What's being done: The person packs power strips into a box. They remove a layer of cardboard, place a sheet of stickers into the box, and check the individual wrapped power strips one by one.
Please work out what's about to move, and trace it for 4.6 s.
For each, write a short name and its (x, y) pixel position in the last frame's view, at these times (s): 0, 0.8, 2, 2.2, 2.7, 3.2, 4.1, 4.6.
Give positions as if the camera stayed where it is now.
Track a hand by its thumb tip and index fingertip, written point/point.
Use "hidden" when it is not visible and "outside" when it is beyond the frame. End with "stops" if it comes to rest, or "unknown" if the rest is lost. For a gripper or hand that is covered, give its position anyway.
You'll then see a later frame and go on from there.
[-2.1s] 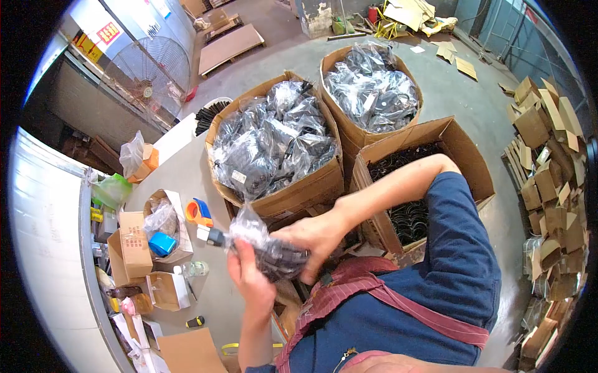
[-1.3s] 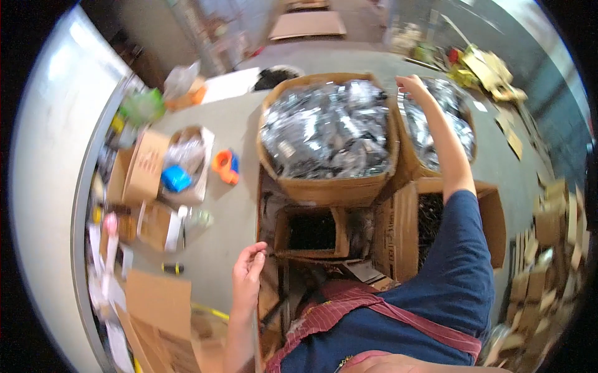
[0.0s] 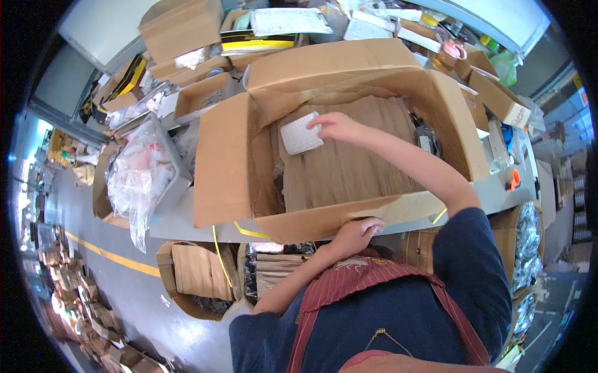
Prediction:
white sticker sheet: (302, 133) (376, 102) (390, 81) (387, 86) (394, 94) (395, 93) (397, 104) (366, 105)
brown corrugated cardboard sheet: (348, 160) (338, 156) (130, 303) (178, 318) (280, 294) (285, 285) (295, 303) (296, 261)
left hand: (375, 228)/(380, 224) (287, 186)/(269, 184) (173, 337)/(172, 332) (214, 324)/(216, 320) (293, 319)/(291, 324) (265, 288)/(261, 284) (279, 252)/(278, 251) (209, 260)/(193, 251)
right hand: (320, 137)/(312, 132) (388, 101)/(381, 91) (415, 77)/(405, 65) (411, 81)/(402, 70) (410, 90)/(404, 82) (409, 91)/(405, 80) (412, 100)/(406, 91) (396, 118)/(383, 112)

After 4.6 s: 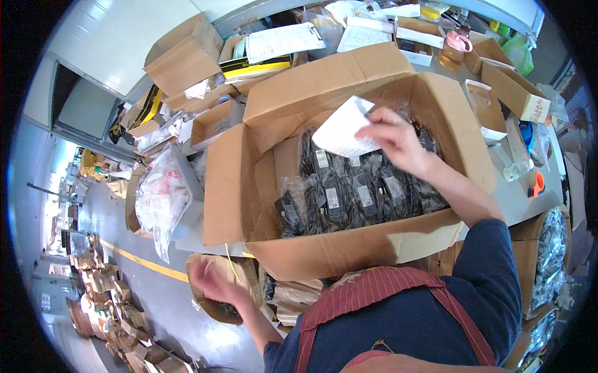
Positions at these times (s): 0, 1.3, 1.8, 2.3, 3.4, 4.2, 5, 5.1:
white sticker sheet: (346, 129) (361, 140) (359, 166) (350, 168) (358, 168) (370, 184) stops
black power strip in clear bag: (293, 210) (293, 210) (293, 210) (293, 210) (292, 209) (285, 191) (273, 184) (279, 161)
left hand: (213, 270)/(201, 262) (337, 147)/(339, 139) (350, 170)/(358, 161) (351, 162)/(358, 157) (296, 195)/(284, 190) (284, 167)/(276, 164) (283, 156)/(278, 153) (285, 130)/(290, 128)
right hand: (383, 138)/(363, 135) (378, 133)/(370, 112) (360, 170)/(350, 115) (360, 163)/(349, 138) (375, 147)/(371, 140) (388, 115)/(387, 88) (377, 132)/(369, 124) (383, 128)/(379, 123)

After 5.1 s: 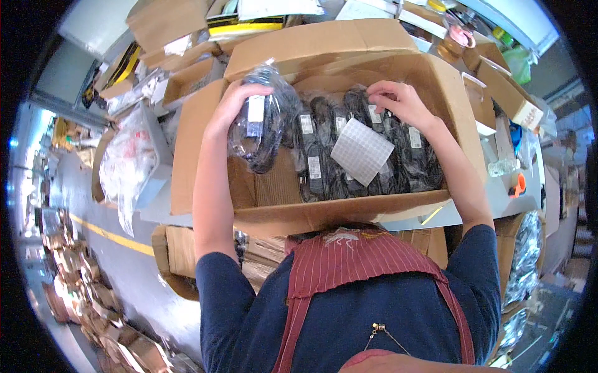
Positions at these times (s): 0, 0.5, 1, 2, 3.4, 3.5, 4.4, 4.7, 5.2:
black power strip in clear bag: (262, 119) (321, 113) (347, 101) (313, 91) (318, 88) (317, 87) (314, 87) (320, 85) (322, 88)
left hand: (267, 90)/(271, 90) (293, 101)/(299, 79) (331, 104)/(346, 112) (311, 92)/(329, 98) (314, 131)/(323, 87) (311, 132)/(321, 86) (305, 131)/(316, 83) (307, 134)/(322, 88) (308, 136)/(325, 85)
right hand: (375, 100)/(371, 94) (344, 128)/(330, 106) (369, 93)/(363, 73) (337, 159)/(321, 138) (345, 132)/(336, 101) (343, 136)/(330, 112) (350, 154)/(323, 134) stops

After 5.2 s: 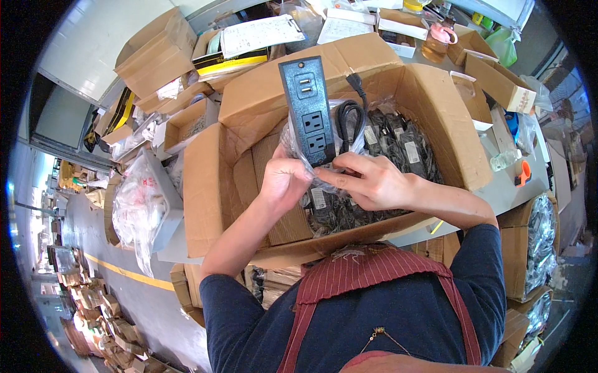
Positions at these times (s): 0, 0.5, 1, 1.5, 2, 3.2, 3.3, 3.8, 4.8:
black power strip in clear bag: (315, 123) (311, 123) (312, 125) (316, 124) (319, 129) (319, 135) stops
left hand: (307, 176)/(317, 120) (303, 177)/(320, 124) (302, 175)/(317, 126) (304, 176)/(318, 127) (305, 176)/(318, 129) (340, 173)/(326, 149) (340, 172)/(324, 145) (338, 167)/(318, 129) (337, 165)/(317, 130)
right hand: (350, 184)/(320, 173) (352, 180)/(330, 161) (355, 179)/(327, 156) (353, 180)/(321, 154) (350, 166)/(334, 134) (366, 136)/(361, 132) (366, 137)/(361, 132) (363, 140)/(360, 136) (363, 143)/(358, 139)

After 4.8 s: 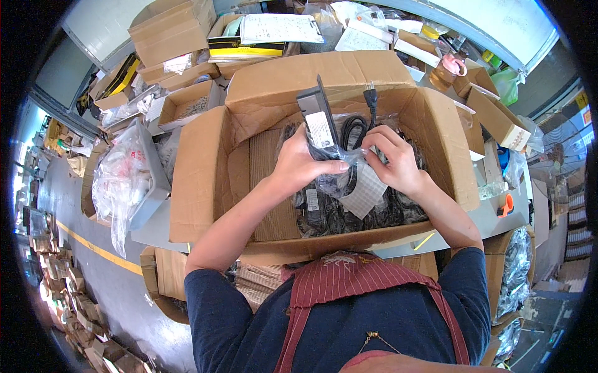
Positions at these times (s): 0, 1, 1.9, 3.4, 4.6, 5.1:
white sticker sheet: (364, 191) (364, 191) (364, 191) (364, 191) (364, 191) (354, 145)
black power strip in clear bag: (329, 136) (332, 138) (341, 138) (357, 136) (388, 149) (322, 158)
left hand: (345, 168)/(329, 131) (350, 167)/(336, 141) (350, 168)/(336, 141) (270, 111)/(320, 124) (324, 152)/(314, 122) (304, 134)/(288, 119)
right hand: (372, 151)/(369, 146) (375, 162)/(346, 143) (371, 167)/(340, 155) (364, 188)/(351, 172) (375, 139)/(374, 135) (359, 152)/(366, 121)

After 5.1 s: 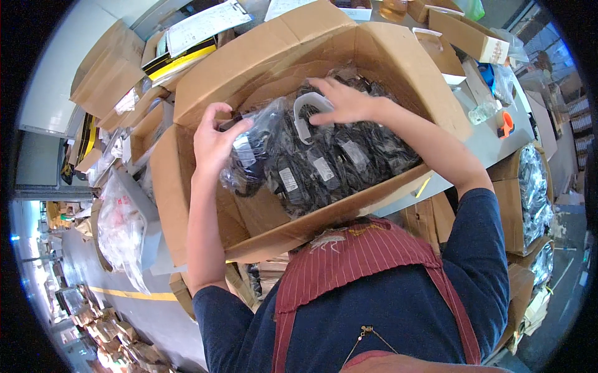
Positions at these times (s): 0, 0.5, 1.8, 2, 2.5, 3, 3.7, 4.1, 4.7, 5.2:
white sticker sheet: (308, 110) (282, 106) (304, 121) (331, 129) (361, 158) (345, 172) (321, 159) (294, 130) (291, 136) (296, 144)
black power strip in clear bag: (250, 149) (220, 147) stops
left hand: (246, 124)/(227, 115) (246, 112)/(243, 105) (278, 135)/(276, 120) (292, 138)/(304, 136) (293, 148)/(291, 136) (276, 140)/(271, 125) (301, 166)/(304, 150) (296, 152)/(299, 141) (271, 135)/(263, 107) (278, 133)/(277, 131)
right hand: (314, 116)/(310, 81) (307, 85)/(290, 73) (304, 97)/(293, 72) (305, 105)/(290, 81) (304, 114)/(289, 92) (347, 176)/(336, 150) (306, 133)/(295, 129) (301, 114)/(281, 82) (299, 140)/(287, 127) (296, 134)/(304, 132)

